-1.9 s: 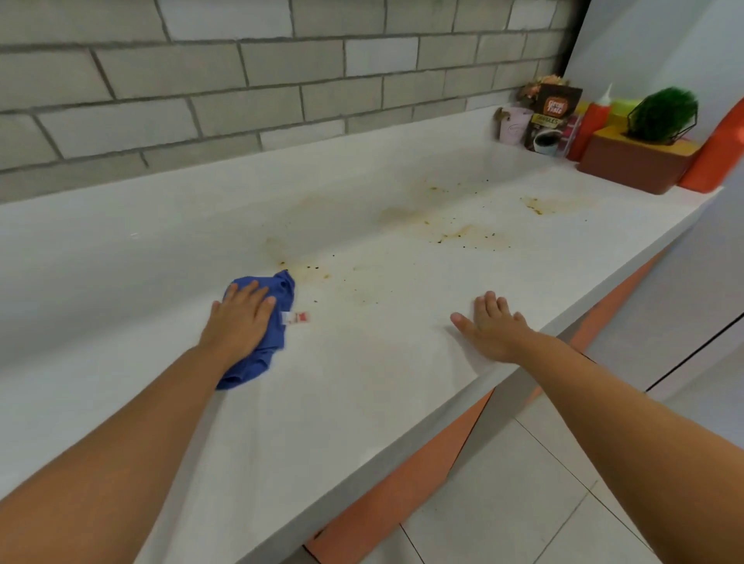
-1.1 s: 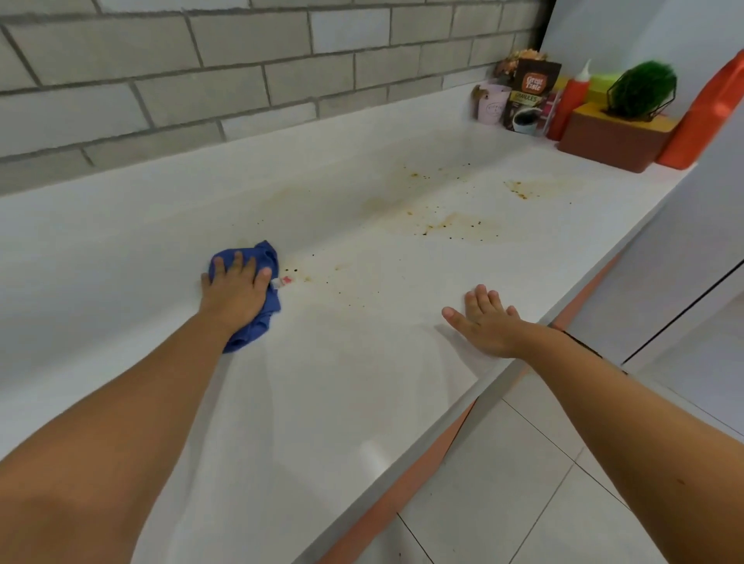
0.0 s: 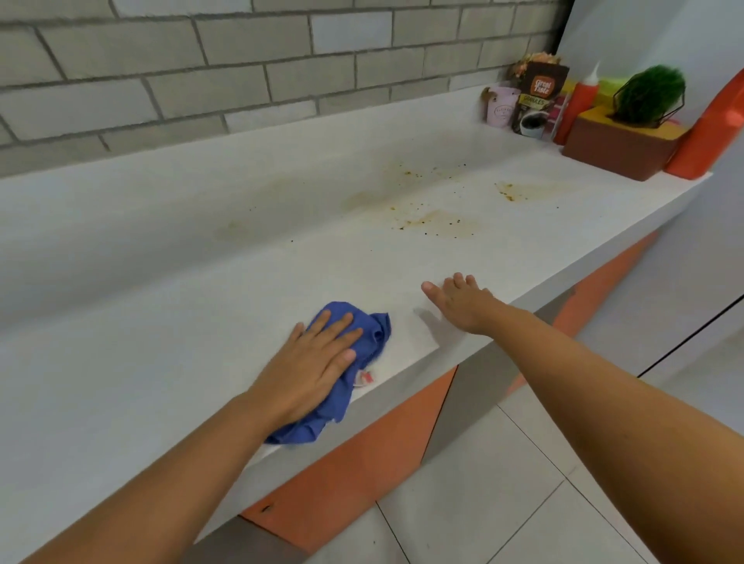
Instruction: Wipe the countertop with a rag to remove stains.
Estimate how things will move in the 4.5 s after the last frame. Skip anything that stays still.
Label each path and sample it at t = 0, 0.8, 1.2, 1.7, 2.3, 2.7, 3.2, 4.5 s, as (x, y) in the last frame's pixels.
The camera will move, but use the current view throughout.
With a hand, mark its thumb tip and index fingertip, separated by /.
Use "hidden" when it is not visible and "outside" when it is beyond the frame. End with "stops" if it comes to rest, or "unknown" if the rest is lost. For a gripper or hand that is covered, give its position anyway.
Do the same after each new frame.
blue rag: (329, 370) (289, 378) (358, 360) (194, 305) (150, 281) (238, 260) (165, 233) (235, 238)
left hand: (358, 354)/(359, 319) (308, 343)/(304, 319) (379, 335)/(371, 307) (209, 282)/(189, 268) (163, 261)/(153, 244) (247, 242)/(249, 226) (173, 215)/(165, 206) (211, 198)/(216, 187)
right hand: (431, 288)/(442, 277) (434, 291)/(446, 283) (421, 294)/(445, 284) (377, 268)/(385, 261) (298, 212)/(313, 217) (286, 202)/(296, 210) (279, 205)/(296, 204) (273, 195)/(283, 190)

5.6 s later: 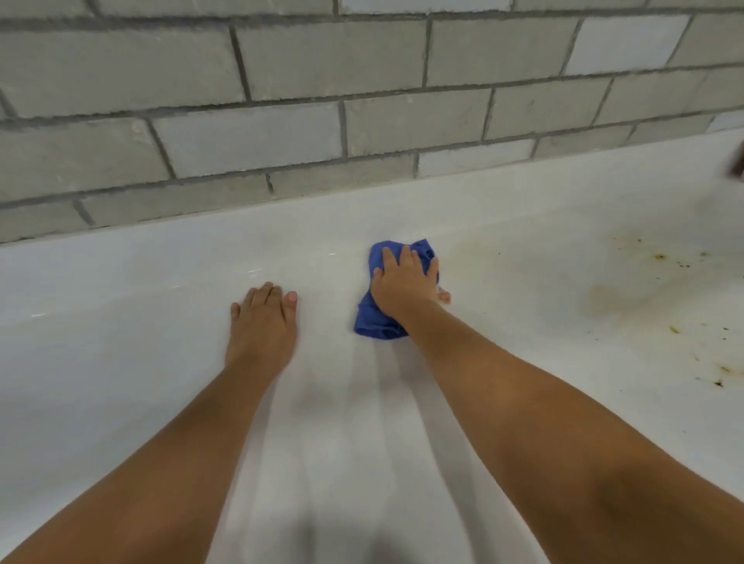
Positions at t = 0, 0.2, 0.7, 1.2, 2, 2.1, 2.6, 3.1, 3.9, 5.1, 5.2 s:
blue rag: (396, 290) (422, 330) (474, 362) (489, 379) (677, 519) (612, 487) outside outside outside outside outside
left hand: (286, 295)/(275, 286) (289, 295)/(274, 288) (288, 296)/(275, 292) (290, 297)/(273, 292) (440, 348)/(424, 326) (440, 347)/(424, 326) (444, 351)/(424, 329) (444, 351)/(422, 327) (566, 430)/(521, 390) (571, 428)/(527, 379) (589, 425)/(546, 373)
right hand: (379, 268)/(389, 247) (405, 304)/(426, 276) (457, 331)/(465, 298) (475, 346)/(480, 310) (667, 472)/(681, 421) (595, 441)/(606, 388) outside outside outside outside outside/(740, 507)

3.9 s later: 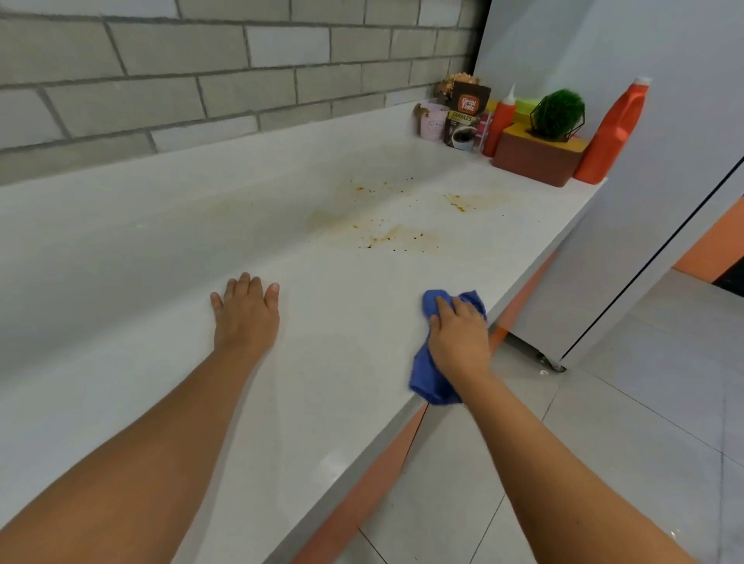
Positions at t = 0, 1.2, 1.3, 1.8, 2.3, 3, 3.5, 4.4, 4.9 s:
blue rag: (448, 345) (409, 343) (359, 353) (294, 319) (283, 298) (215, 230) (193, 251) (343, 329) (294, 315)
left hand: (269, 288)/(252, 280) (269, 284)/(252, 271) (269, 275)/(254, 260) (323, 302)/(308, 278) (307, 281)/(305, 259) (227, 219)/(220, 210) (204, 239)/(205, 234) (365, 317)/(365, 302) (318, 300)/(305, 288)
right hand: (437, 314)/(441, 299) (393, 310)/(406, 287) (342, 314)/(350, 293) (371, 280)/(393, 267) (363, 287)/(386, 266) (363, 288)/(387, 267) (371, 283)/(385, 265) (434, 283)/(453, 260) (434, 283)/(452, 260)

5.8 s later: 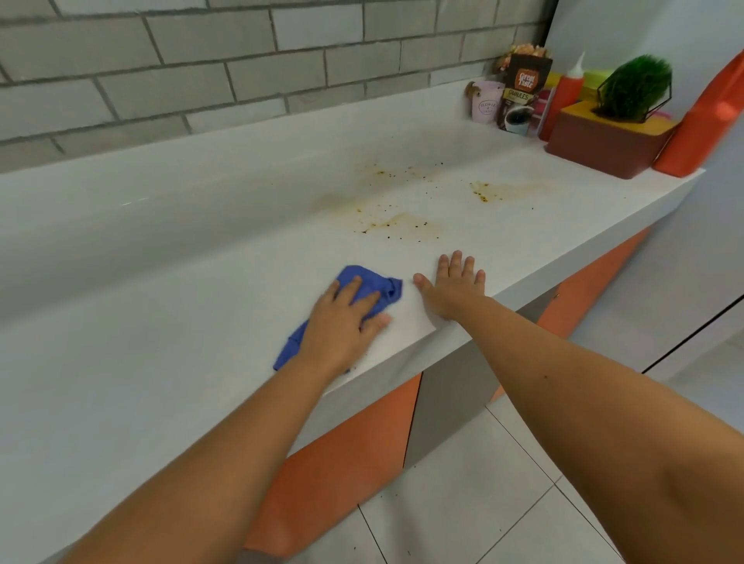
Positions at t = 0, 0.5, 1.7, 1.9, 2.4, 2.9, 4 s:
blue rag: (341, 316) (292, 338) (282, 243) (216, 216) (267, 203) (249, 195) (318, 251)
left hand: (386, 311)/(375, 281) (313, 331)/(313, 318) (306, 231)/(314, 222) (229, 202)/(225, 193) (281, 190)/(287, 182) (263, 177)/(261, 186) (339, 233)/(345, 222)
right hand: (417, 276)/(447, 254) (439, 272)/(465, 249) (336, 203)/(355, 194) (334, 191)/(342, 187) (353, 187)/(362, 185) (426, 235)/(469, 231) (439, 237)/(473, 227)

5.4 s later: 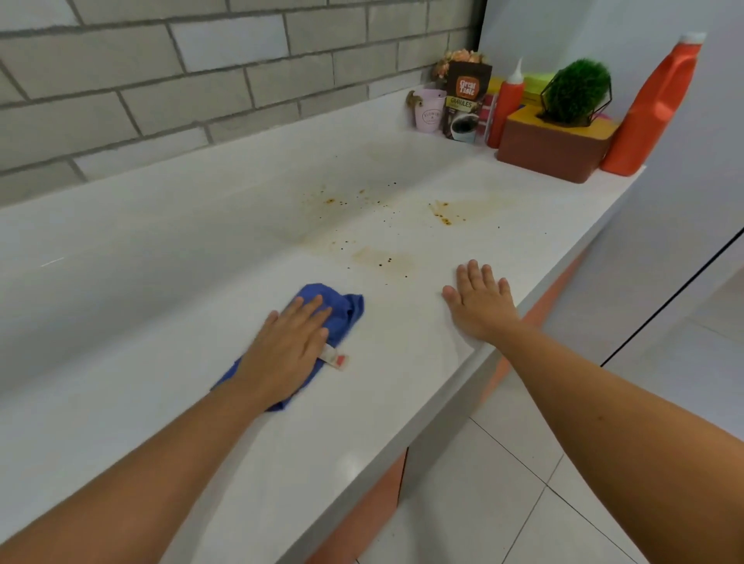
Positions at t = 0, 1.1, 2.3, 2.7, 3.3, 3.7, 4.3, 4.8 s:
blue rag: (294, 344) (349, 327) (384, 400) (351, 342) (282, 352) (415, 316) (419, 320) (380, 289)
left hand: (324, 328)/(326, 303) (373, 295)/(374, 299) (430, 387)/(422, 350) (384, 313)/(359, 291) (303, 323)/(283, 306) (442, 296)/(439, 280) (455, 296)/(443, 284) (406, 266)/(399, 254)
right hand: (449, 285)/(464, 263) (449, 285)/(464, 263) (479, 272)/(486, 251) (472, 286)/(485, 262) (501, 275)/(508, 249) stops

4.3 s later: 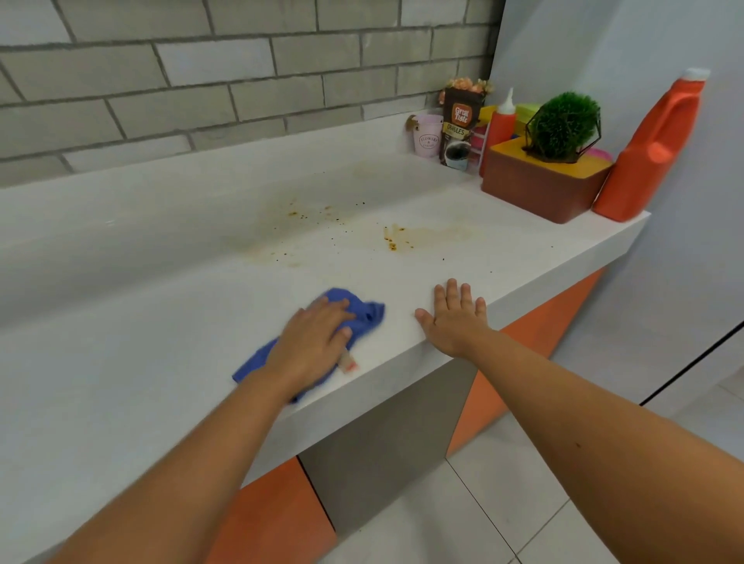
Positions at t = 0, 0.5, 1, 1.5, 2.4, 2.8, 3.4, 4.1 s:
blue rag: (312, 341) (298, 304) (285, 341) (286, 405) (367, 353) (500, 286) (485, 285) (479, 279)
left hand: (351, 322)/(354, 308) (326, 285)/(329, 273) (319, 317)/(318, 296) (325, 408)/(336, 369) (281, 286)/(304, 276) (330, 290)/(314, 282) (345, 292)/(326, 294) (347, 295)/(325, 294)
right hand: (419, 307)/(440, 283) (419, 308)/(441, 282) (420, 308)/(441, 284) (418, 310)/(440, 284) (343, 332)/(372, 300) (504, 260)/(496, 235) (473, 269)/(465, 260) (450, 269)/(442, 248)

